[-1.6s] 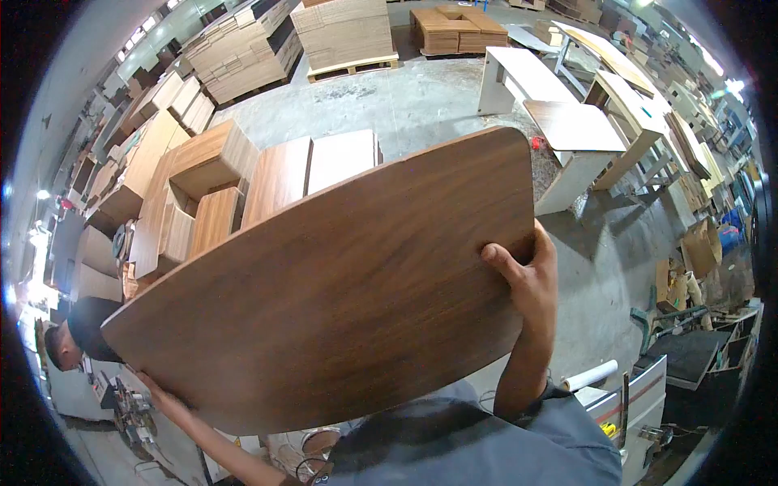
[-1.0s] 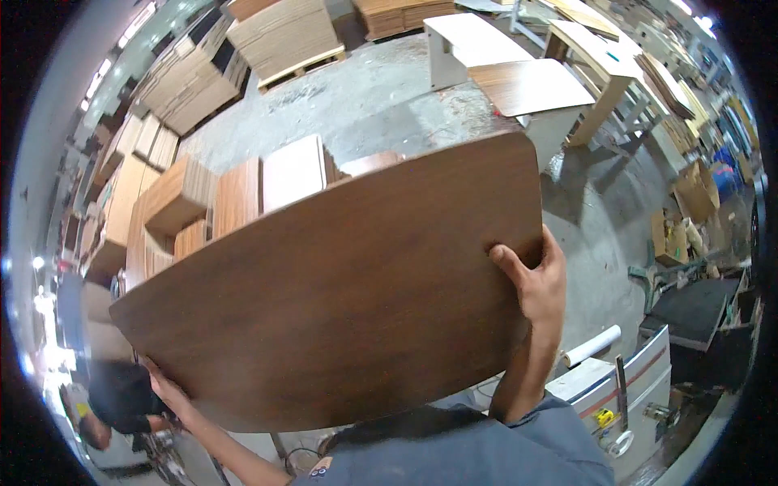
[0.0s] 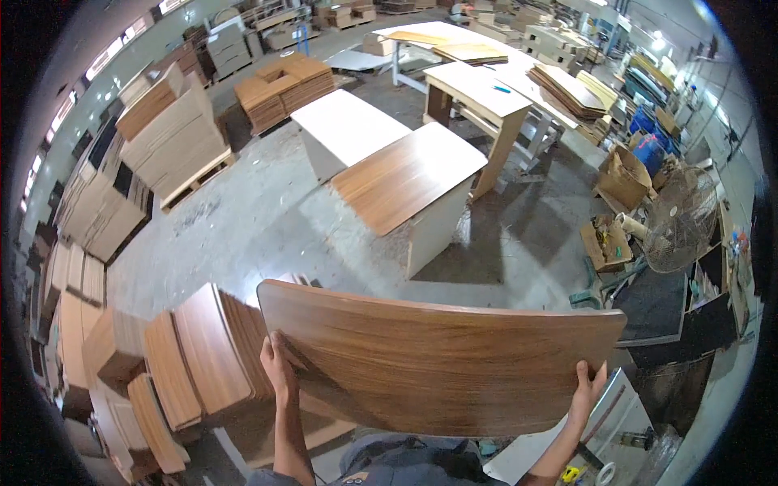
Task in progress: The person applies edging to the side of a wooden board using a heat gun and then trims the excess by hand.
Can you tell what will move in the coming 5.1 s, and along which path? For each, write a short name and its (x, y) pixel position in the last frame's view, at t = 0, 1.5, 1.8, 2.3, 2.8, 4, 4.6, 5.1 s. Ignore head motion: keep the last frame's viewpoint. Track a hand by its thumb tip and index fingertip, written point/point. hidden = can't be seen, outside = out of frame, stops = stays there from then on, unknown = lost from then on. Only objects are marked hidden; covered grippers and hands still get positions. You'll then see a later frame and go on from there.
rounded walnut-grain board: (432, 364) (411, 173) (409, 174) (410, 168) (390, 179) stops
left hand: (272, 333)/(284, 338) (351, 201)/(334, 208) (349, 207)/(332, 220) (389, 189)/(379, 193) (429, 302)/(424, 311) (449, 467)/(454, 466) outside outside
right hand: (583, 361)/(604, 349) (450, 142)/(459, 136) (445, 141)/(453, 135) (447, 143)/(454, 141) (396, 152)/(397, 150) (334, 414)/(333, 409) (319, 461)/(315, 458) (315, 442)/(318, 438)

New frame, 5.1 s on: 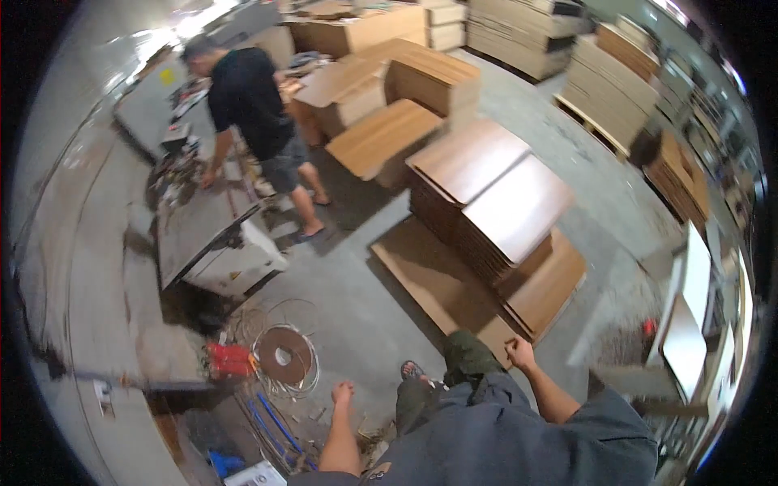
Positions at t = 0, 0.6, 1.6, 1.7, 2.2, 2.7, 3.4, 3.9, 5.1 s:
rounded walnut-grain board: (517, 207) (517, 207) (517, 207) (523, 208) (523, 207) (526, 204) (525, 203) (534, 194) (504, 183)
left hand: (347, 378)/(350, 380) (395, 343)/(396, 347) (455, 226)/(454, 229) (454, 225)/(453, 229) (453, 224)/(450, 229) (466, 212)/(462, 216) (474, 204)/(470, 206) (488, 188)/(483, 188) (412, 247)/(403, 242)
right hand: (507, 345)/(508, 346) (511, 331)/(513, 332) (515, 268)/(520, 274) (514, 265)/(519, 271) (522, 259)/(521, 269) (552, 242)/(543, 244) (560, 228)/(552, 236) (573, 226)/(560, 235) (526, 206)/(509, 199)

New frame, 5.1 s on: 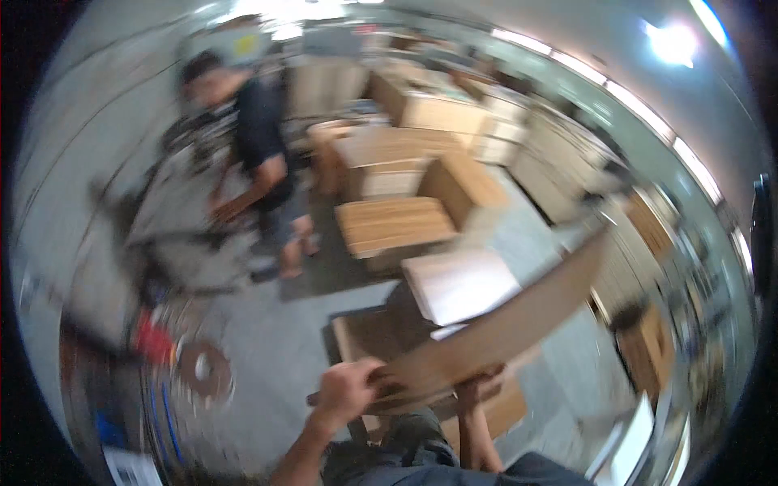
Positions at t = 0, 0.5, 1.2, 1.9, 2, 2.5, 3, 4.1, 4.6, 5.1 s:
rounded walnut-grain board: (492, 334) (387, 356) (321, 438) (236, 475) outside outside outside outside outside outside
left hand: (389, 375)/(382, 365) (324, 452)/(302, 456) outside outside unknown
right hand: (503, 361)/(489, 347) (401, 341)/(380, 340) (316, 385)/(305, 395) (245, 389)/(237, 399) (229, 397)/(216, 409) (189, 469)/(198, 469) outside (162, 437)/(168, 434) (123, 443)/(122, 426) (123, 436)/(127, 432)

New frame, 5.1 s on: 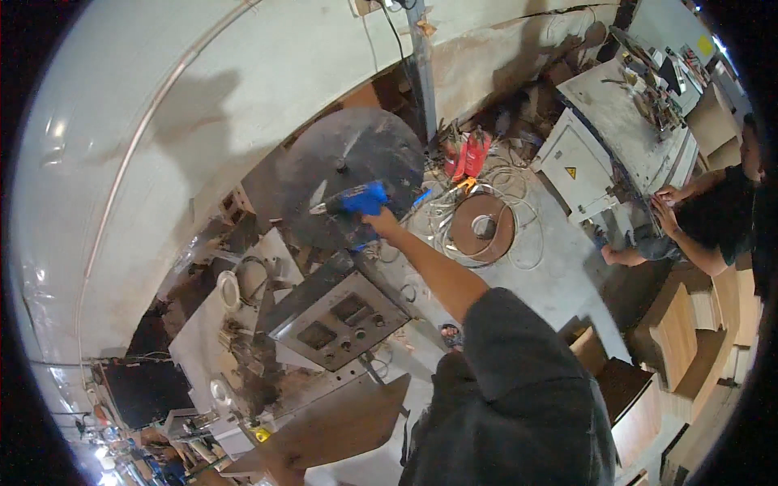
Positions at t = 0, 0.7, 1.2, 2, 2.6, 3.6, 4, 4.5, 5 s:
rounded walnut-grain board: (326, 431) (350, 419) (380, 413) (353, 413) (322, 430) (286, 447) (285, 450) stops
blue heat gun: (357, 199) (501, 326) (530, 389) (542, 386) (535, 410) outside outside outside outside
left hand: (296, 456)/(292, 449) (316, 446)/(295, 440) (329, 433)/(309, 418) (306, 439)/(286, 434) (313, 440)/(299, 436) (316, 443)/(297, 443) (315, 444)/(297, 444) (318, 447)/(300, 446) (320, 448)/(302, 448)
right hand: (362, 215)/(370, 212) (486, 328)/(486, 327) (511, 375)/(512, 379) (511, 379)/(516, 378) (525, 396)/(544, 380) outside/(405, 481) (424, 481)/(409, 472) (426, 483)/(412, 471) outside/(416, 479)

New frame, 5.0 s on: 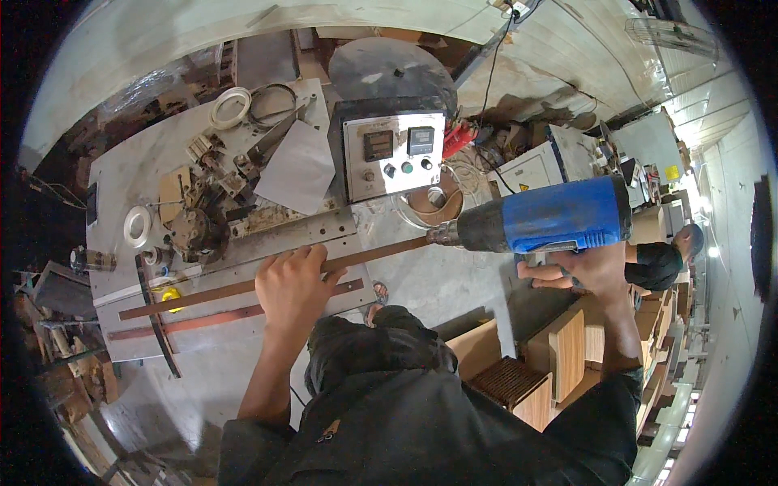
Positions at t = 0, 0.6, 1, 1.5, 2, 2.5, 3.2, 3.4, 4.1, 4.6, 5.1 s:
rounded walnut-grain board: (280, 282) (287, 277) (285, 279) (283, 278) (291, 275) (287, 276) (284, 276) (286, 276) (292, 274) (288, 276) (312, 276)
blue heat gun: (545, 219) (559, 223) (540, 226) (540, 223) (556, 223) (547, 226) (548, 229) (554, 230) (561, 233) (545, 226) (565, 185)
left hand: (343, 273)/(317, 267) (336, 270)/(315, 269) (336, 272)/(312, 269) (337, 271)/(313, 269) (337, 270)/(312, 269) (334, 269)/(311, 269) (341, 272)/(315, 261) (340, 273)/(312, 272) (335, 272)/(311, 270) (333, 271)/(310, 270) (325, 277)/(306, 278)
right hand: (551, 255)/(559, 220) (555, 256)/(562, 226) (540, 260)/(552, 230) (538, 259)/(550, 227) (553, 260)/(563, 231) (541, 259)/(553, 231) (542, 262)/(554, 233) (549, 262)/(560, 235) (561, 263)/(569, 235) (544, 259)/(555, 229) (551, 219)/(559, 211)

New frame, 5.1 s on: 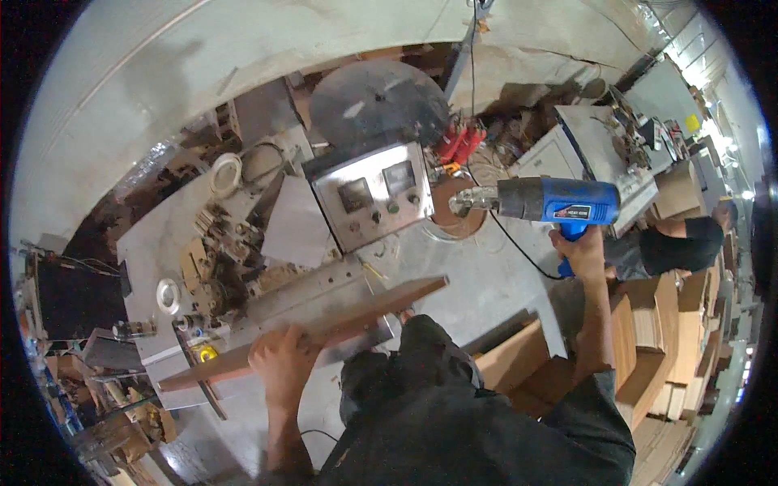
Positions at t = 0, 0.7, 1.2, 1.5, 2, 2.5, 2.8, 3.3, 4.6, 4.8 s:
rounded walnut-grain board: (304, 338) (308, 322) (304, 324) (310, 318) (295, 335) (290, 339) (293, 339) stops
blue heat gun: (553, 200) (405, 131) (380, 125) (383, 116) stops
left hand: (317, 336)/(298, 341) (289, 348)/(288, 344) (294, 352)/(291, 345) (297, 341)/(295, 339) (312, 339)/(302, 343) (316, 341)/(305, 341) (315, 342)/(307, 340) (313, 350)/(308, 346) stops
right hand: (551, 234)/(560, 223) (409, 138)/(407, 150) (389, 132)/(394, 141) (434, 132)/(432, 132) (410, 308)/(401, 298) (404, 308)/(402, 299) (403, 310)/(404, 301) (408, 317)/(408, 307) (411, 323)/(411, 310) (396, 322)/(404, 309)

